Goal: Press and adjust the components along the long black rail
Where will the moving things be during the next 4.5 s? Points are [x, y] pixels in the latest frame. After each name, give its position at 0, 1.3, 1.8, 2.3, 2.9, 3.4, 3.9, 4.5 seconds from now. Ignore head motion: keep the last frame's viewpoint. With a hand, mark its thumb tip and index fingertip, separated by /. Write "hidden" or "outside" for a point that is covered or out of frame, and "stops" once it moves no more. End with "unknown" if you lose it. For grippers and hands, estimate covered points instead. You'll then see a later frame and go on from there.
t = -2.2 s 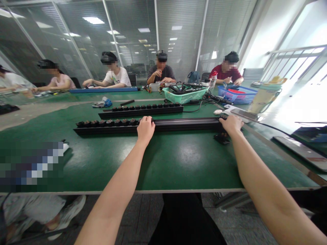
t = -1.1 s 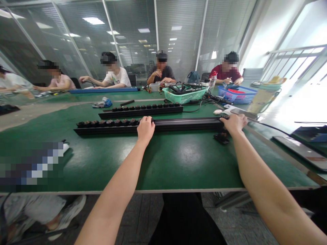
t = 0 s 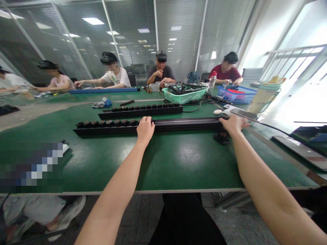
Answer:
right hand: [220, 119]/[225, 121] [223, 118]/[228, 119] [223, 117]/[227, 118] [224, 118]/[228, 118] [225, 118]/[229, 118] [226, 119]/[230, 117] [226, 119]/[232, 117] [226, 119]/[234, 117]

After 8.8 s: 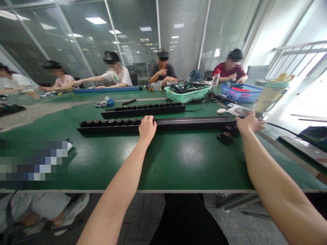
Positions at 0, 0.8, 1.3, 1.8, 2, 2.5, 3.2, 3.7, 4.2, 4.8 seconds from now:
left hand: [154, 122]/[155, 119] [154, 122]/[155, 119] [154, 122]/[155, 119] [154, 122]/[155, 119] [154, 122]/[155, 119] [154, 122]/[155, 119] [150, 118]/[151, 117] [145, 121]/[144, 120] stops

